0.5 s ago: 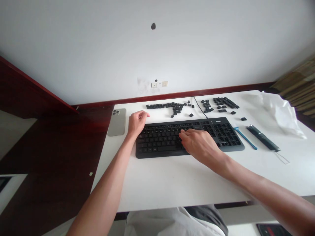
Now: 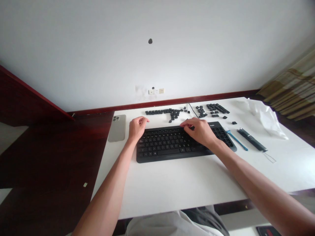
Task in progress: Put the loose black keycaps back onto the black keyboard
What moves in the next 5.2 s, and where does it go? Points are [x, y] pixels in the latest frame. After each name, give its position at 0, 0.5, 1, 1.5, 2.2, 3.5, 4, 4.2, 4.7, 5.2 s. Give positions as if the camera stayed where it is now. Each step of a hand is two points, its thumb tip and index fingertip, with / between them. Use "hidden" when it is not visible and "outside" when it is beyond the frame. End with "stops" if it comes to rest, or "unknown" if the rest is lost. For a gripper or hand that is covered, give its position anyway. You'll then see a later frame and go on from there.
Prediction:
black keycap: hidden hidden hidden hidden hidden hidden [171, 118] [184, 124] [184, 135] [183, 137]
right hand: [187, 126]/[181, 126] [172, 121]/[171, 121] [172, 123]/[171, 122] [190, 118]/[188, 116] [183, 119]/[181, 121] [169, 116]/[165, 117] [173, 120]/[171, 118] [184, 126]/[183, 123] [186, 137]/[182, 135] [186, 136]/[183, 138]

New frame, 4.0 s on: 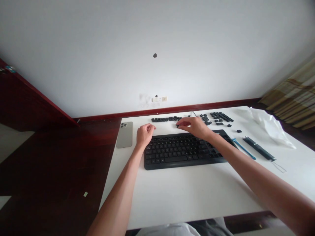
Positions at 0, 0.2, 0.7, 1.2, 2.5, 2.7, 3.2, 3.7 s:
black keycap: [177, 125] [190, 132] [190, 142] [190, 144] [191, 144] [192, 142] hidden hidden
right hand: [180, 127]/[177, 126] [191, 133]/[189, 131] [193, 144]/[189, 142] [193, 144]/[190, 145] [194, 143]/[190, 144] [197, 136]/[193, 136] [204, 126]/[200, 127] [206, 123]/[203, 123]

